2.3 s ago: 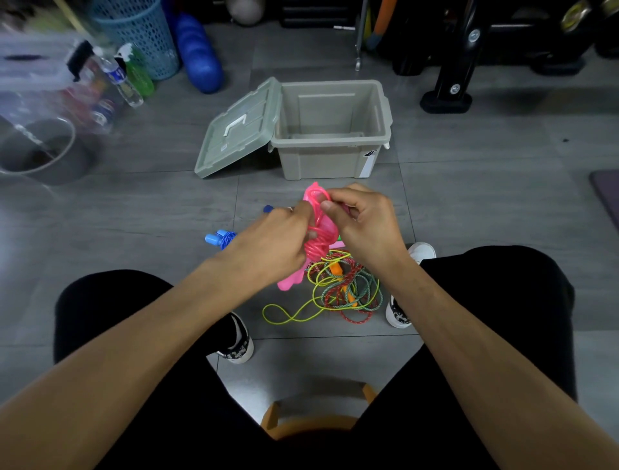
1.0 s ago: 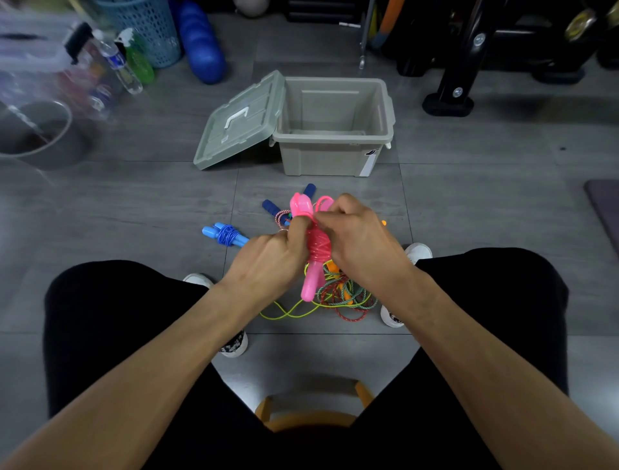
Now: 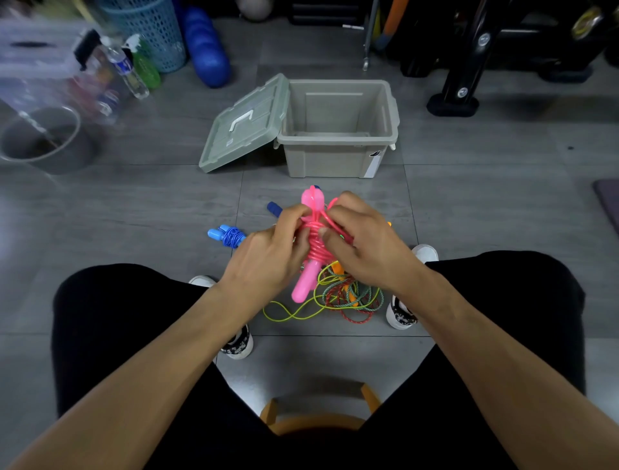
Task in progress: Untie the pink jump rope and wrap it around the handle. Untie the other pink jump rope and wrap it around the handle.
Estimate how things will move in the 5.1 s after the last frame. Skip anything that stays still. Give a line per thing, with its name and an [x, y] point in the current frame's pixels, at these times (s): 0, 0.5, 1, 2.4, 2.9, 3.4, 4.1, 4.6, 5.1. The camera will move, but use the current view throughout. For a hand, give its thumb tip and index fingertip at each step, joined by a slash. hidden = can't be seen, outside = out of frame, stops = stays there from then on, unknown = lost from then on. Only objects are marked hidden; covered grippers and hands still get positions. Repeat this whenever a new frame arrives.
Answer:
pink jump rope with solid pink cord: [316, 240] [314, 238] [325, 252] [314, 251] [309, 245] [308, 263] [301, 257] [299, 263] [225, 275]
left hand: [308, 232]/[304, 212] [304, 218]/[303, 207] [309, 234]/[317, 216] [312, 235]/[322, 226] [309, 216]/[301, 205] [309, 235]/[306, 238] [295, 232]/[292, 233] [286, 250]/[274, 246] [209, 260]/[205, 259]
right hand: [324, 225]/[333, 234] [327, 217]/[326, 233] [324, 223]/[325, 238] [321, 235]/[325, 237] [335, 227]/[332, 227] [329, 243]/[332, 245] [347, 262]/[352, 266] [338, 267]/[342, 264] [277, 263]/[279, 265]

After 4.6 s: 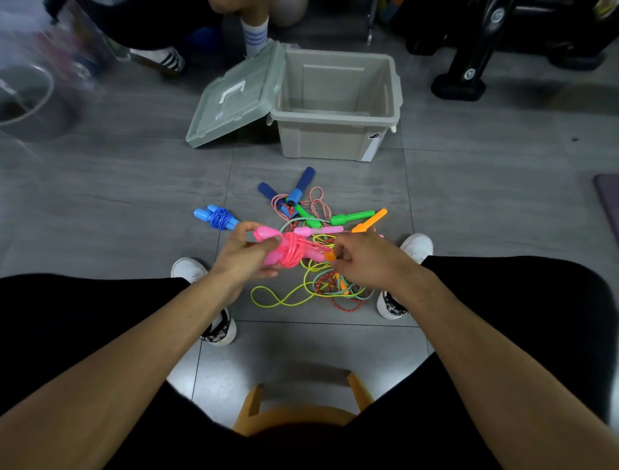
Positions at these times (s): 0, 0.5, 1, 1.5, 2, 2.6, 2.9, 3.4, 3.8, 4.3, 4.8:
pink jump rope with solid pink cord: [289, 249] [209, 255] [211, 244] [205, 259] stops
pink jump rope with striped cord: [318, 231] [318, 231] [318, 231] [318, 231] [323, 228] [306, 271] [286, 282] [245, 237] [211, 246] [253, 236] [221, 228]
left hand: [275, 235]/[263, 231] [194, 242]/[190, 240] [198, 242]/[202, 242] [300, 259]/[305, 259] [309, 234]/[304, 227] [289, 270]/[285, 268] [296, 267]/[293, 259] [241, 236]/[243, 223] [210, 215]/[214, 226] [280, 269]/[285, 255] [247, 217]/[251, 224]
right hand: [330, 257]/[335, 253] [266, 248]/[268, 251] [268, 253]/[267, 254] [351, 270]/[348, 270] [355, 259]/[353, 260] [329, 287]/[333, 293] [329, 292]/[327, 292] [285, 260]/[287, 270] [302, 274]/[308, 280] [290, 265]/[289, 275] [309, 259]/[314, 266]

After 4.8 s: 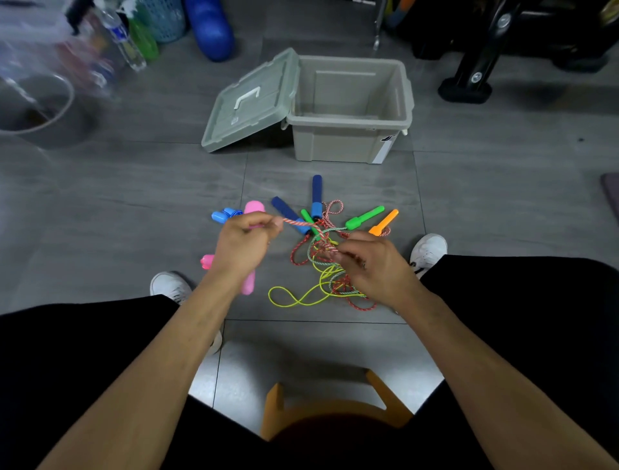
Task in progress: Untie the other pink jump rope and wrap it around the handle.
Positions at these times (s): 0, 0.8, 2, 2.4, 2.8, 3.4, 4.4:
pink jump rope with striped cord: [253, 228] [245, 220] [260, 236] [276, 207] [242, 229] [274, 205] [290, 214]
left hand: [279, 217]/[283, 223] [272, 217]/[277, 219] [284, 254]/[296, 236] [301, 220]/[306, 223] [270, 237]/[275, 238] [297, 216]/[308, 221] [313, 231]/[318, 231]
right hand: [339, 256]/[343, 262] [327, 244]/[325, 258] [326, 237]/[329, 247] [332, 239]/[333, 250] [341, 230]/[337, 236] [336, 246]/[341, 256] [338, 246]/[342, 255]

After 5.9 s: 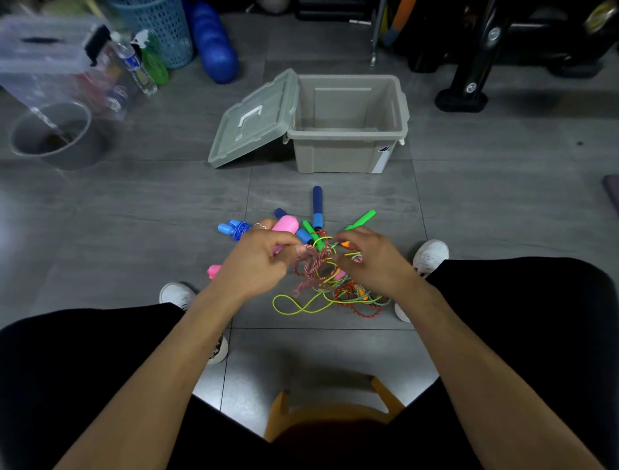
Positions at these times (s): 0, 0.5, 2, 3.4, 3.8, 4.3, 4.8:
pink jump rope with striped cord: [285, 231] [260, 216] [291, 232] [252, 238] [301, 252] [282, 255] [277, 242]
left hand: [302, 246]/[308, 252] [280, 222]/[287, 233] [314, 254]/[313, 255] [277, 230]/[281, 235] [320, 274]/[322, 265] [284, 256]/[287, 262] [293, 245]/[295, 253]
right hand: [336, 258]/[332, 242] [327, 256]/[327, 255] [321, 259]/[328, 268] [330, 271]/[328, 260] [326, 276]/[323, 272] [334, 262]/[347, 272] [345, 254]/[349, 262]

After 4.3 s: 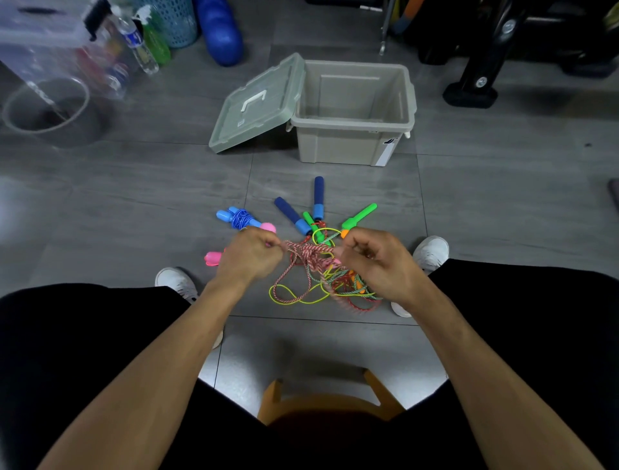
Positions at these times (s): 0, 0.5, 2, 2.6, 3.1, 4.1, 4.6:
pink jump rope with striped cord: [280, 244] [276, 231] [268, 224] [282, 216] [260, 244] [266, 233] [275, 220]
left hand: [282, 245]/[286, 251] [293, 234]/[294, 243] [292, 232]/[295, 234] [304, 229]/[310, 227] [275, 258]/[280, 256] [277, 240]/[279, 251] [296, 231]/[304, 228]
right hand: [333, 253]/[347, 264] [345, 246]/[349, 255] [351, 229]/[358, 245] [309, 257]/[312, 258] [325, 243]/[328, 252] [354, 224]/[349, 230] [348, 264]/[349, 255]

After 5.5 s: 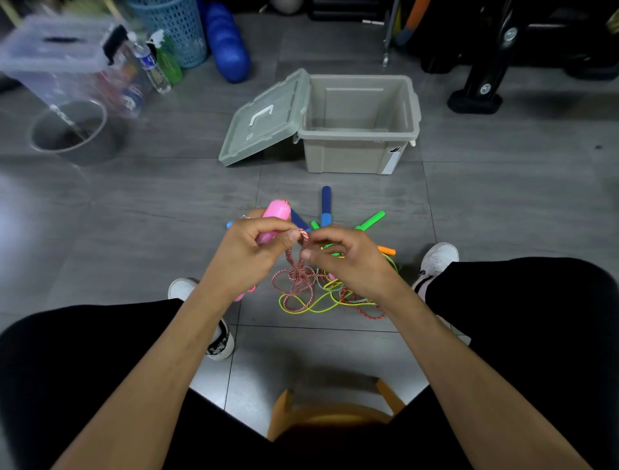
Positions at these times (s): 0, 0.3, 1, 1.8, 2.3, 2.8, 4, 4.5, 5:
pink jump rope with striped cord: [276, 220] [243, 217] [247, 227] [246, 234] [284, 218] [297, 232] [296, 229] [264, 249] [285, 230]
left hand: [305, 230]/[304, 229] [263, 227]/[270, 226] [262, 236]/[268, 240] [267, 237]/[273, 238] [308, 227]/[311, 223] [327, 253]/[330, 240] [323, 246]/[324, 251] [285, 261]/[287, 249] [302, 238]/[304, 256]
right hand: [305, 252]/[302, 245] [327, 242]/[325, 251] [342, 249]/[344, 258] [339, 242]/[341, 255] [340, 241]/[340, 252] [332, 240]/[327, 249] [334, 241]/[333, 252] [334, 250]/[337, 262] [337, 247]/[343, 250]

